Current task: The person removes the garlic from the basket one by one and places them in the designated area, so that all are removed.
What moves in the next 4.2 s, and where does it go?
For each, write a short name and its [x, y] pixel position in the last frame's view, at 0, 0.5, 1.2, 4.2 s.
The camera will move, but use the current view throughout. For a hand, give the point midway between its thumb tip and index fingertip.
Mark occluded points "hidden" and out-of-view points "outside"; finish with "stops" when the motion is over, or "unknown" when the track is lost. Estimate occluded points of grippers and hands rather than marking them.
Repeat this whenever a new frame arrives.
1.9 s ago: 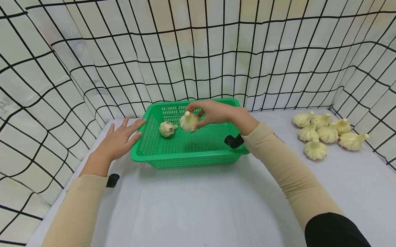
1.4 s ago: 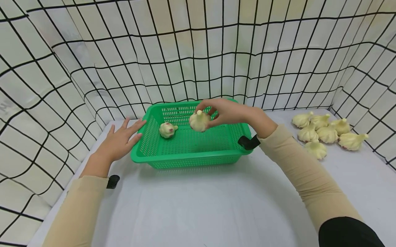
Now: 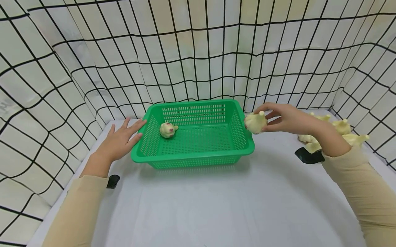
large white garlic bulb: [256, 123] [275, 120] [300, 122] [338, 150]
right hand: [250, 123] [269, 120] [295, 123] [334, 147]

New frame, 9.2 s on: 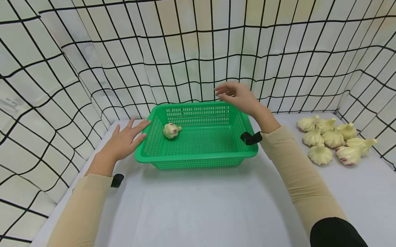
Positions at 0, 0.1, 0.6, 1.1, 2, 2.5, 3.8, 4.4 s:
purple-streaked white garlic bulb: [171, 130] [171, 130] [171, 130] [171, 130] [171, 130] [171, 131] [182, 139] [187, 132]
right hand: [210, 95] [204, 96] [182, 110] [173, 118] [164, 128] [163, 129] [169, 138] [175, 131]

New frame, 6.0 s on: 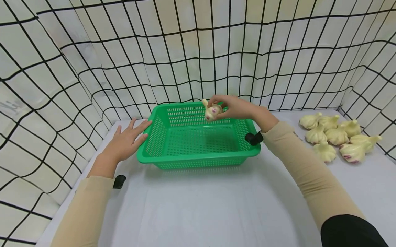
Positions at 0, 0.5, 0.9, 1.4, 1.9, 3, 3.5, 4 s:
purple-streaked white garlic bulb: [212, 112] [222, 110] [230, 113] [245, 113] [259, 112] [301, 116] [322, 120] [342, 126]
right hand: [204, 114] [213, 113] [220, 115] [236, 115] [249, 112] [289, 118] [310, 119] [328, 124]

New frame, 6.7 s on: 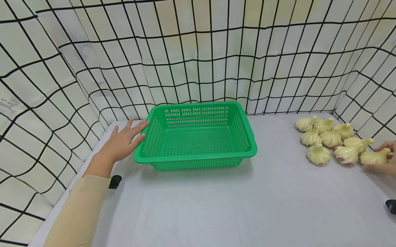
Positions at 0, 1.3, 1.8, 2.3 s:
right hand: [357, 156] [359, 154] [358, 154] [362, 140]

